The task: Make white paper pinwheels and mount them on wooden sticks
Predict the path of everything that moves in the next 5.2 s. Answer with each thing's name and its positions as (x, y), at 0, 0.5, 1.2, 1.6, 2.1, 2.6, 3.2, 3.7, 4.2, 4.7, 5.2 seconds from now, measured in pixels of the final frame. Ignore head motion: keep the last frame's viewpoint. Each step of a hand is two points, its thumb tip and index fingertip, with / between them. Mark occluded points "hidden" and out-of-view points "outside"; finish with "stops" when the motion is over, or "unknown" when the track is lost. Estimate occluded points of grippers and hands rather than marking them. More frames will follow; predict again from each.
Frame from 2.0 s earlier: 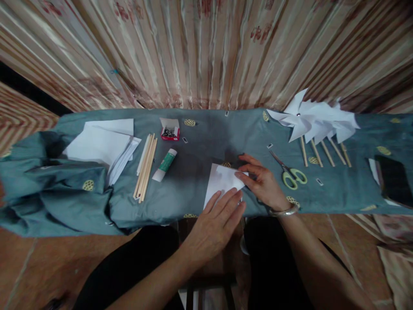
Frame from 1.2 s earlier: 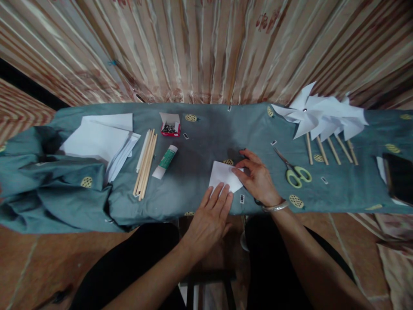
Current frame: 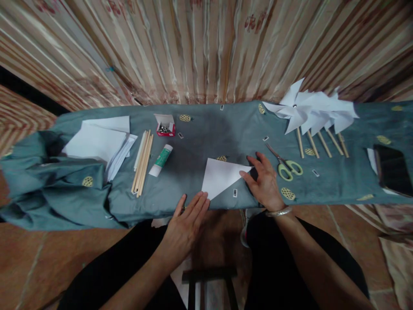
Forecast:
square sheet of white paper: (221, 176) (220, 177) (217, 176) (215, 175) (214, 177) (215, 175) (221, 180) (222, 179) (222, 180) (228, 187) (235, 160)
left hand: (200, 221)/(210, 203) (189, 223)/(202, 207) (201, 203)/(198, 178) (195, 186)/(188, 164) (198, 201)/(198, 176) (206, 195)/(201, 178) (211, 187)/(213, 176) (214, 185)/(214, 174) (214, 185)/(213, 172) (219, 185)/(221, 175) (210, 170)/(214, 158)
right hand: (241, 171)/(246, 157) (254, 163)/(250, 157) (226, 175)/(227, 163) (220, 173)/(221, 156) (222, 177)/(221, 161) (219, 174)/(221, 157) (222, 175)/(220, 162) (222, 178)/(222, 159) (223, 178)/(223, 160) (225, 177)/(222, 165) (257, 160)/(256, 159)

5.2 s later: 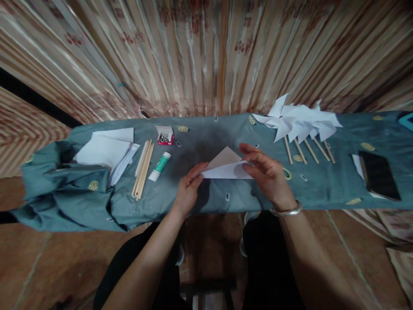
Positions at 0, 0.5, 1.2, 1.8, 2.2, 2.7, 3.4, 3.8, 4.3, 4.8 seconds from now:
square sheet of white paper: (226, 166) (221, 163) (223, 173) (216, 187) (216, 190) (216, 182) (214, 176) stops
left hand: (204, 175)/(208, 165) (210, 169)/(209, 163) (207, 180)/(207, 161) (198, 193)/(208, 191) (201, 206)/(208, 203) (201, 188)/(202, 183) (226, 207)/(226, 183) (226, 206)/(225, 183) unknown
right hand: (243, 165)/(242, 164) (240, 169)/(238, 171) (228, 194)/(222, 184) (226, 205)/(217, 200) (232, 207)/(222, 203) (231, 188)/(231, 192) (228, 179)/(230, 183) (228, 177)/(230, 182) (228, 177)/(229, 182) (227, 185)/(228, 177)

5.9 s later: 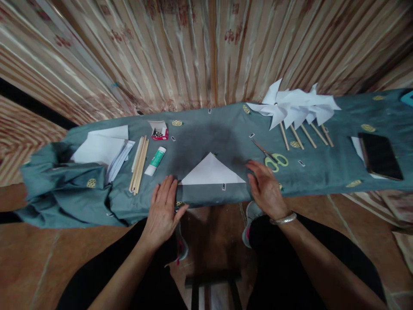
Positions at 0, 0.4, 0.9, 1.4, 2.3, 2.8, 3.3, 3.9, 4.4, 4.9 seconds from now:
square sheet of white paper: (211, 171) (211, 170) (211, 172) (210, 171) (212, 150) (222, 141) (221, 150) (207, 139) (197, 139) (185, 131)
green-handled scissors: (270, 157) (270, 157) (270, 157) (270, 157) (270, 157) (270, 157) (270, 157) (270, 157) (268, 158) (234, 164)
left hand: (188, 204)/(180, 180) (211, 206)/(211, 186) (184, 204)/(182, 185) (191, 181)/(187, 166) (189, 157)/(186, 151) (196, 146)/(193, 142) (202, 147)/(200, 144) (190, 144)/(188, 141) (179, 143)/(178, 140) (169, 138)/(167, 136)
right hand: (249, 175)/(244, 166) (217, 194)/(207, 185) (244, 192)/(235, 186) (222, 170)/(224, 155) (228, 163)/(220, 167) (238, 148)/(230, 145) (222, 151)/(220, 150) (245, 146)/(242, 147) (272, 164)/(274, 157) (241, 169)/(237, 166)

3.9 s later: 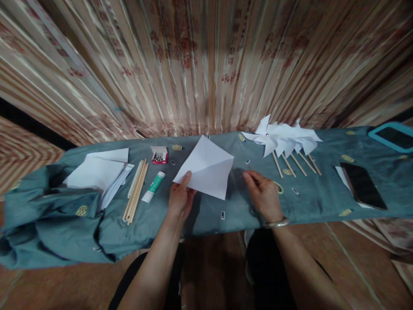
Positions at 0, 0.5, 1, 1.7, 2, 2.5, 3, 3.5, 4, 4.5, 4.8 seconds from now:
square sheet of white paper: (208, 167) (198, 167) (187, 160) (187, 160) (191, 162) (191, 162) (190, 163) (190, 163) (191, 163) (195, 166) (195, 166)
green-handled scissors: (276, 187) (265, 185) (233, 197) (210, 213) (211, 211) stops
left hand: (192, 172)/(190, 170) (182, 171)/(180, 168) (172, 166)/(170, 164) (170, 169)/(168, 164) (174, 169)/(172, 165) (175, 170)/(174, 166) (175, 170)/(173, 166) (175, 169)/(173, 166) (175, 170)/(174, 167) (180, 171)/(178, 168) (180, 171)/(178, 168)
right hand: (244, 176)/(241, 175) (270, 192)/(271, 184) (242, 201)/(237, 196) (215, 222)/(206, 214) (215, 217)/(208, 212) (214, 217)/(207, 212) (213, 220)/(207, 213) (213, 220)/(207, 214) (212, 220)/(208, 214) stops

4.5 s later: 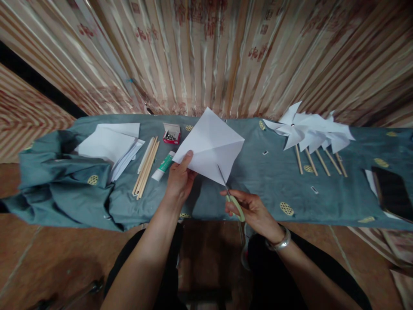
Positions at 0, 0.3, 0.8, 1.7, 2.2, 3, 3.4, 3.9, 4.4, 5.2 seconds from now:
square sheet of white paper: (210, 147) (210, 148) (215, 150) (218, 150) (219, 152) (217, 151) (221, 154) stops
left hand: (194, 150)/(191, 148) (194, 151)/(192, 147) (197, 153)/(197, 150) (201, 153)/(198, 150) (201, 155)/(200, 152) (199, 156)/(199, 152) (203, 157)/(203, 152) stops
right hand: (225, 204)/(219, 196) (224, 204)/(220, 196) (227, 202)/(223, 190) (227, 200)/(223, 187) (227, 199)/(224, 188) (227, 199)/(224, 189) (230, 198)/(228, 192) (229, 197)/(227, 193) (230, 197)/(226, 191) (227, 197)/(225, 189)

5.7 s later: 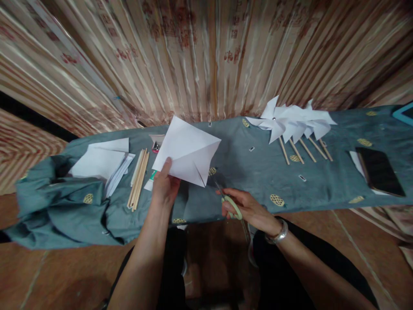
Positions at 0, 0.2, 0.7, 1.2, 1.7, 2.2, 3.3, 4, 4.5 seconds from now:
square sheet of white paper: (187, 152) (187, 156) (214, 182) (226, 152) (201, 155) (181, 149) (189, 151) stops
green-handled scissors: (225, 197) (241, 186) (245, 173) (247, 161) (230, 168) (216, 197) stops
left hand: (171, 157)/(170, 154) (172, 158)/(171, 154) (202, 169)/(199, 169) (208, 167)/(213, 160) (210, 168)/(205, 164) (193, 160)/(186, 154) (200, 163)/(192, 156) stops
right hand: (220, 205)/(215, 197) (235, 193)/(231, 189) (237, 186)/(235, 174) (233, 167)/(237, 159) (218, 172)/(220, 169) (213, 205)/(207, 204) (211, 203)/(208, 203) (210, 205)/(208, 203) (208, 208)/(207, 203)

